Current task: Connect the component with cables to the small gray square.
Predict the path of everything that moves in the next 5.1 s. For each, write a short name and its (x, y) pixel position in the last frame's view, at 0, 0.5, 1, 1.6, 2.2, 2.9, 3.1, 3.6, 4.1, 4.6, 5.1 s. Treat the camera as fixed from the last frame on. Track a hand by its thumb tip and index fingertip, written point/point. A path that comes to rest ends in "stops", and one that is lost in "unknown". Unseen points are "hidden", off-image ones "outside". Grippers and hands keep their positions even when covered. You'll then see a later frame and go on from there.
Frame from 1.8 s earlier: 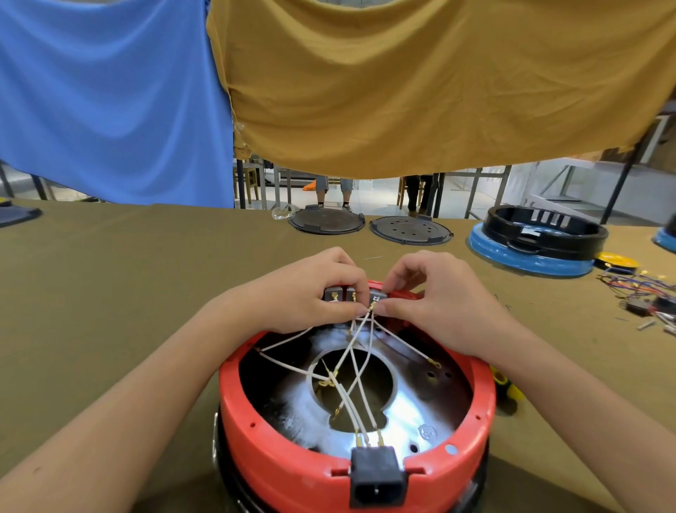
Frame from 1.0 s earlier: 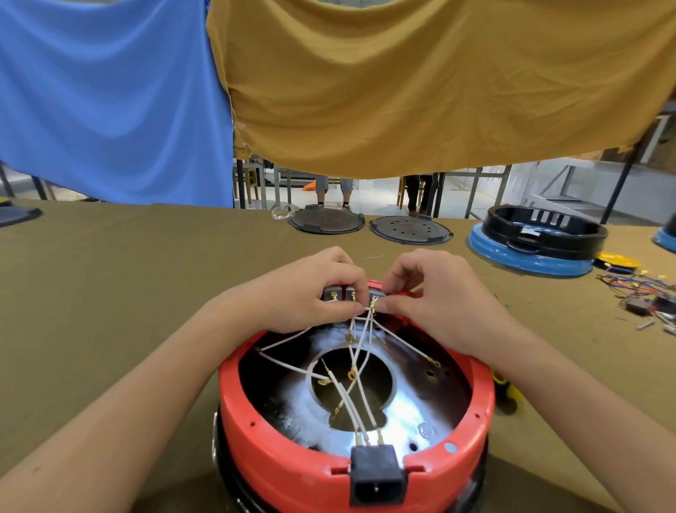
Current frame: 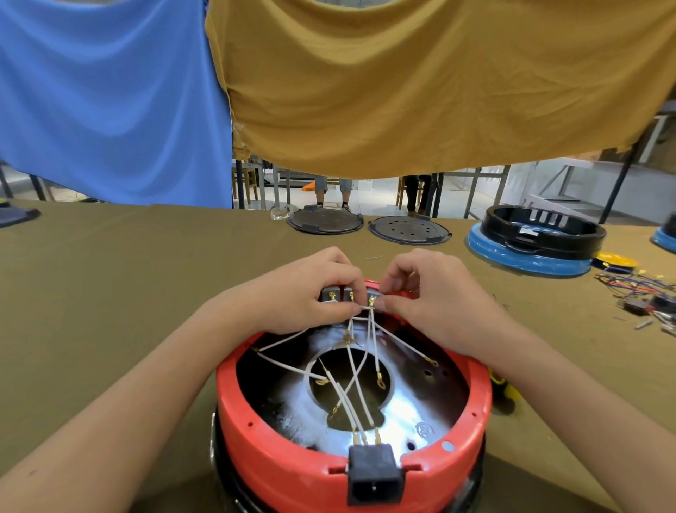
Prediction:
red round appliance housing: (354, 407) (351, 402) (352, 402) (353, 403) (353, 401) (355, 400) (357, 393) (336, 322) (336, 323) (342, 326) (343, 327)
gray switch block with white wires: (351, 297) (353, 295) (354, 294) (353, 293) (353, 293) (349, 297) (350, 293) (277, 277) (278, 279) (282, 282) (282, 283)
left hand: (364, 311)/(370, 308) (367, 304)/(373, 278) (368, 302)/(376, 275) (369, 300)/(376, 282) (364, 298)/(370, 266) (335, 282)/(330, 283) (334, 277)/(323, 285) (262, 268)/(245, 279) (277, 260)/(283, 245) (283, 260)/(292, 250) (282, 264)/(293, 253)
right hand: (373, 302)/(382, 296) (374, 298)/(378, 277) (373, 294)/(374, 273) (375, 295)/(368, 281) (372, 292)/(370, 274) (378, 290)/(367, 283) (375, 286)/(364, 281) (381, 274)/(388, 256) (389, 282)/(393, 294) (397, 284)/(402, 294) (401, 279)/(393, 286)

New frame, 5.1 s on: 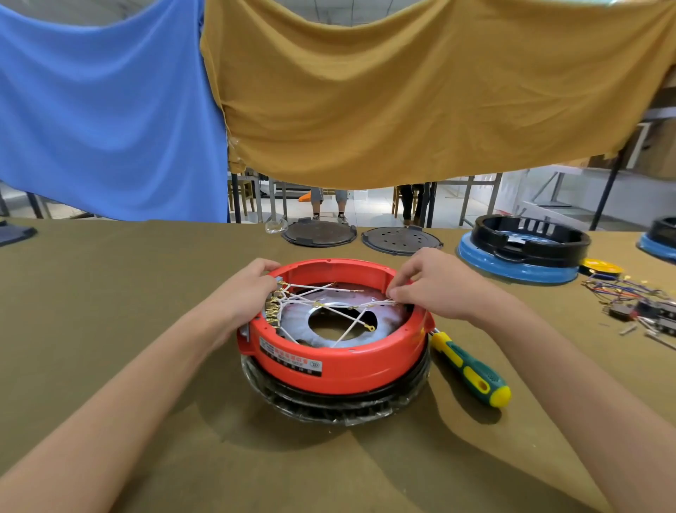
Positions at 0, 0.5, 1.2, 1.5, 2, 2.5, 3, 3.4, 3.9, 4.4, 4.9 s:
right hand: (390, 291)/(382, 299) (394, 294)/(395, 296) (399, 296)/(398, 301) (400, 294)/(401, 298) (381, 286)/(388, 294) (387, 288)/(391, 294) (385, 292)/(393, 297) (391, 302)/(395, 304) (396, 296)/(400, 301) (401, 298)/(396, 301) (402, 298)/(397, 302)

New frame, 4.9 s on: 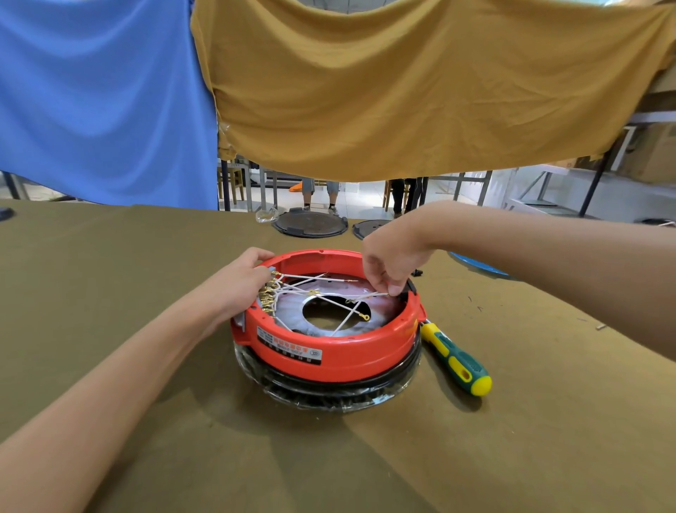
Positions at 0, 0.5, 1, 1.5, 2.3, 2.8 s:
left hand: (268, 269)/(279, 258) (268, 266)/(280, 259) (269, 266)/(280, 258) (269, 265)/(279, 259) (269, 268)/(279, 259) (264, 285)/(259, 267)

